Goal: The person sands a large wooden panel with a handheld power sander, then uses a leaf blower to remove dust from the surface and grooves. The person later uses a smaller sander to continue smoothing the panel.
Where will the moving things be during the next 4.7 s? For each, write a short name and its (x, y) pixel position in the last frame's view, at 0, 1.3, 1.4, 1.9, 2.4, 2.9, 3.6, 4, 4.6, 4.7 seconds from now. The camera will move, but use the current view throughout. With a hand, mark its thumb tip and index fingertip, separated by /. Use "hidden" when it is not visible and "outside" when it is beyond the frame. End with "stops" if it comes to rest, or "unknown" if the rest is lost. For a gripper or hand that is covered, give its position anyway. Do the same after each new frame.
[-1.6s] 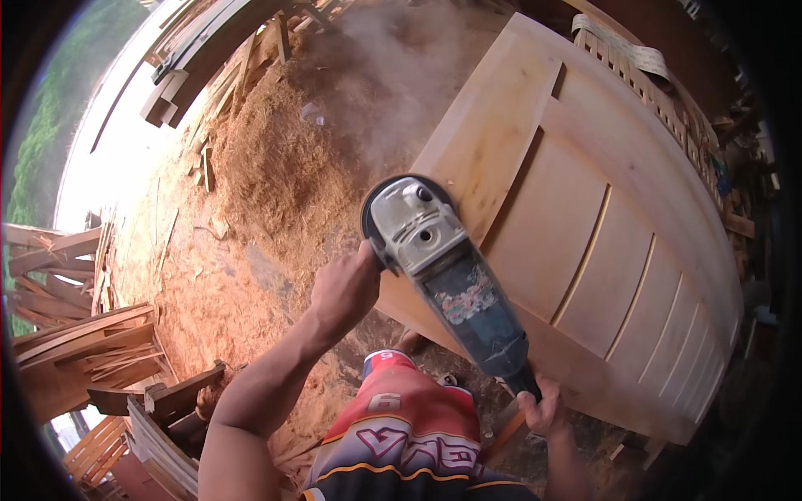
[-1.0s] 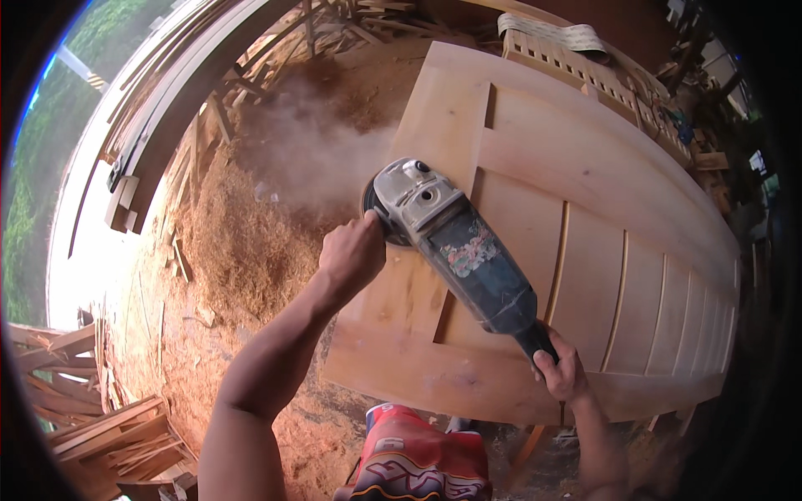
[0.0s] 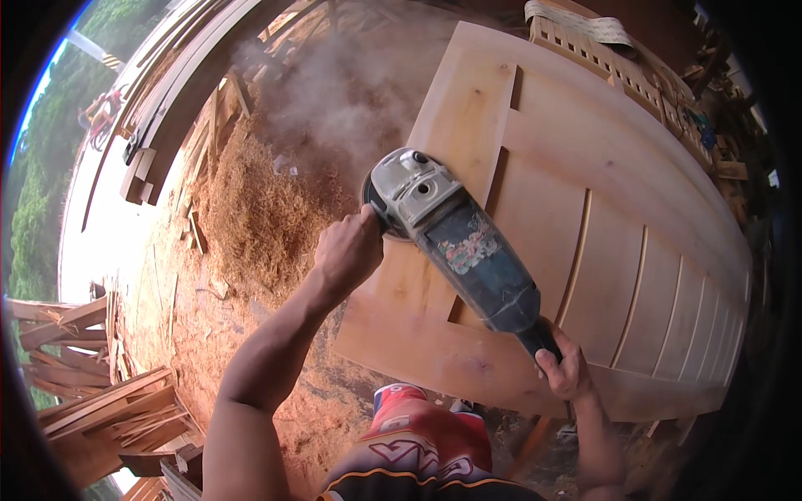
large blue and silver power sander: (460, 243) (503, 255) (502, 262) (437, 365) (449, 373) (467, 395) (482, 408) (443, 411) (468, 410) (435, 404)
left hand: (370, 229)/(368, 227) (423, 226)/(413, 223) (421, 235)/(410, 231) (369, 341)/(365, 333) (377, 342)/(372, 337) (395, 364)/(388, 358) (418, 377)/(413, 370) (388, 392)/(375, 386) (397, 399)/(389, 394) (366, 385)/(357, 378)
right hand: (539, 350)/(534, 320) (560, 366)/(556, 337) (562, 373)/(557, 345) (503, 455)/(508, 419) (484, 471)/(494, 444) (491, 487)/(502, 459) (502, 495)/(510, 469) (497, 490)/(506, 460) (508, 490)/(516, 466) (485, 484)/(501, 454)

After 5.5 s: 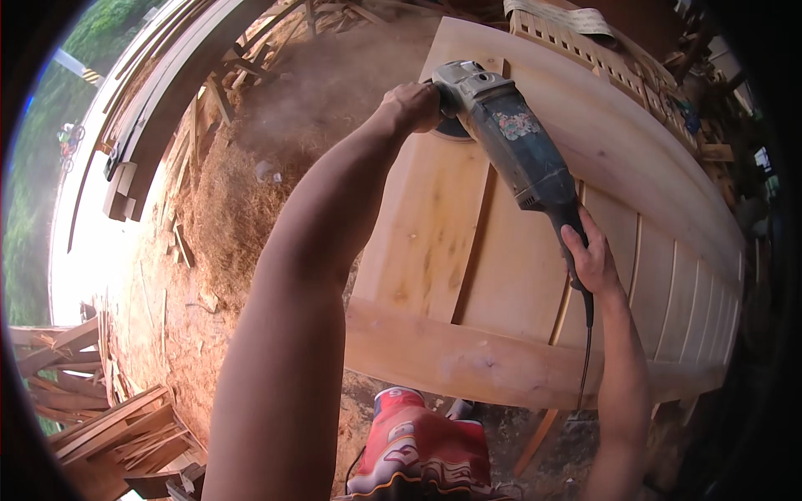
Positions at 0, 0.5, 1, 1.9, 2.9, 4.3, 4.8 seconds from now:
large blue and silver power sander: (506, 138) (477, 198) (449, 289) (508, 238) (484, 330) (487, 390) (538, 159)
left hand: (444, 120)/(431, 113) (396, 185)/(384, 185) (368, 277)/(357, 272) (433, 219)/(414, 217) (404, 316)/(390, 312) (414, 372)/(403, 370) (471, 133)/(460, 128)
right hand: (565, 229)/(566, 199) (547, 298)/(549, 258) (523, 384)/(529, 340) (563, 342)/(565, 307) (536, 420)/(544, 386) (519, 467)/(528, 456) (590, 250)/(583, 233)

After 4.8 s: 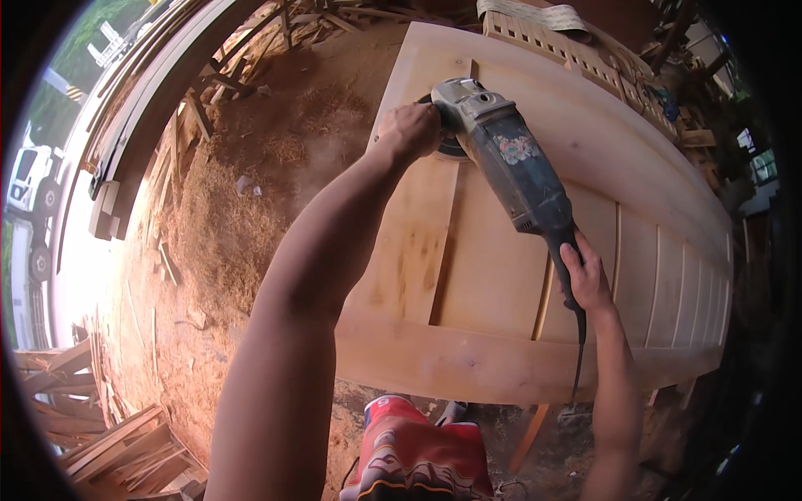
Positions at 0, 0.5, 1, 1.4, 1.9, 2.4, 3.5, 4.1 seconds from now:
large blue and silver power sander: (506, 155) (464, 167) (430, 270) (402, 378) (422, 402) (542, 414) (534, 437) (536, 427)
left hand: (438, 135)/(427, 131) (386, 161)/(377, 160) (351, 265)/(341, 265) (336, 371)/(328, 366) (361, 392)/(346, 388) (489, 404)/(481, 398) (486, 436)/(477, 432) (481, 421)/(472, 418)
right hand: (564, 242)/(558, 226) (534, 254)/(530, 231) (510, 367)/(514, 332) (480, 455)/(487, 424) (483, 478)/(494, 448) (549, 488)/(558, 463) (551, 498)/(559, 473) (551, 491)/(561, 464)

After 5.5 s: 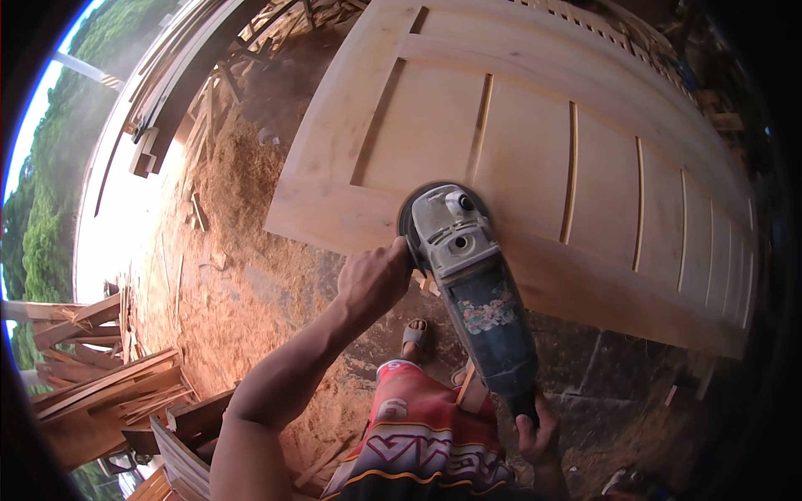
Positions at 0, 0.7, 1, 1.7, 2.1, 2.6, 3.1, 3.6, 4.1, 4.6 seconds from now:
large blue and silver power sander: (476, 294) (524, 312) (549, 322) (644, 358) (571, 341) (437, 295) (602, 376) (441, 312) (332, 255) (505, 321)
left hand: (406, 261)/(396, 257) (468, 272)/(458, 264) (496, 281)/(486, 274) (627, 309)/(626, 303) (525, 290)/(518, 284) (380, 259)/(373, 257) (568, 339)/(565, 332) (367, 283)/(363, 280) (284, 241)/(280, 240) (426, 288)/(421, 285)
right hand: (520, 415)/(529, 386) (550, 428)/(556, 400) (564, 434)/(569, 408) (604, 453)/(607, 438) (556, 450)/(567, 425) (490, 415)/(502, 380) (584, 465)/(581, 447) (491, 426)/(499, 397) (408, 364)/(420, 324) (530, 437)/(547, 407)

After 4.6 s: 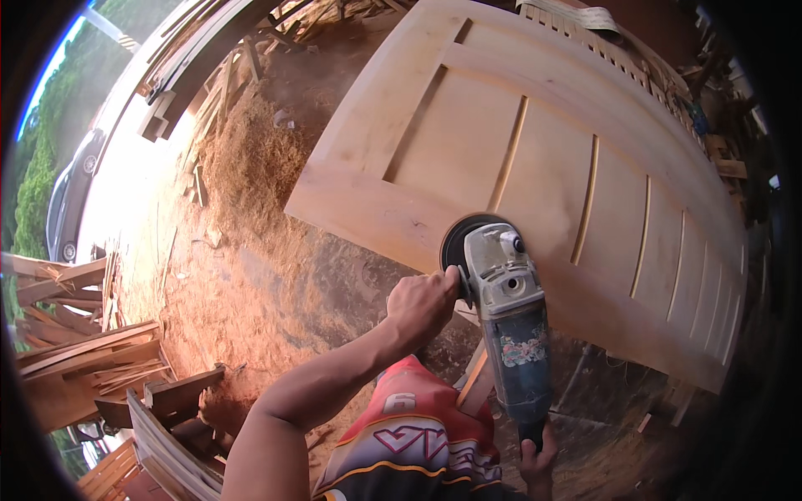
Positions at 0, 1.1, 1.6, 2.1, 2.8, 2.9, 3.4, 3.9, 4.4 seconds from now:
large blue and silver power sander: (515, 328) (390, 252) (393, 257) (471, 296) (510, 316) (517, 320) (557, 336) (637, 373) (626, 376)
left hand: (446, 289)/(441, 285) (345, 225)/(330, 220) (336, 233)/(328, 224) (403, 262)/(393, 253) (445, 280)/(436, 270) (452, 283)/(445, 272) (506, 294)/(498, 290) (620, 335)/(618, 330) (609, 335)/(608, 328)
right hand: (527, 440)/(542, 413) (441, 377)/(452, 348) (447, 379)/(460, 347) (503, 413)/(513, 384) (529, 427)/(539, 399) (533, 429)/(543, 401) (560, 439)/(566, 413) (614, 454)/(613, 438) (596, 460)/(591, 445)

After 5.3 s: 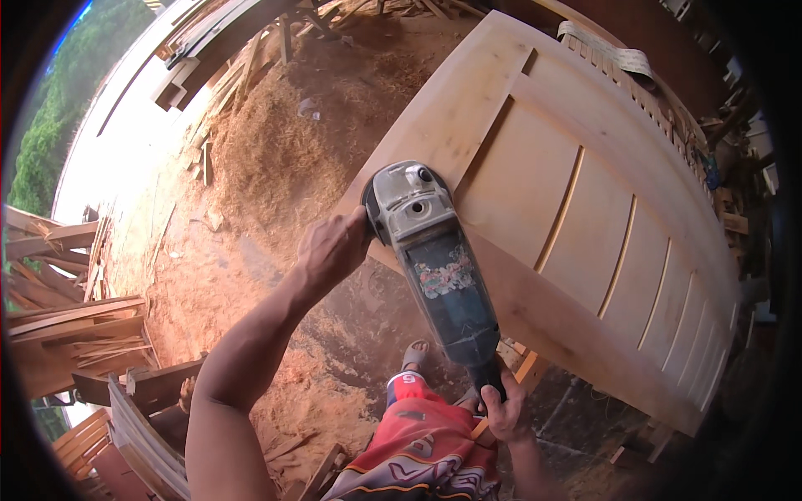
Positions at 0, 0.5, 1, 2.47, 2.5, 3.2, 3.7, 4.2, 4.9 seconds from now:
large blue and silver power sander: (435, 261) (428, 199) (447, 335) (584, 393) (584, 392) (446, 291) (552, 363) (610, 402) (598, 413)
left hand: (374, 231)/(360, 227) (372, 179)/(359, 173) (388, 308)/(378, 297) (554, 353)/(550, 344) (561, 357)/(557, 346) (383, 260)/(379, 251) (501, 326)/(498, 317) (589, 372)/(587, 363) (584, 386)/(582, 379)
right hand: (488, 385)/(493, 354) (489, 314)/(488, 288) (501, 439)/(507, 408) (552, 478)/(556, 462) (552, 478)/(557, 462) (495, 412)/(500, 381) (556, 459)/(555, 437) (595, 476)/(597, 458) (577, 487)/(579, 470)

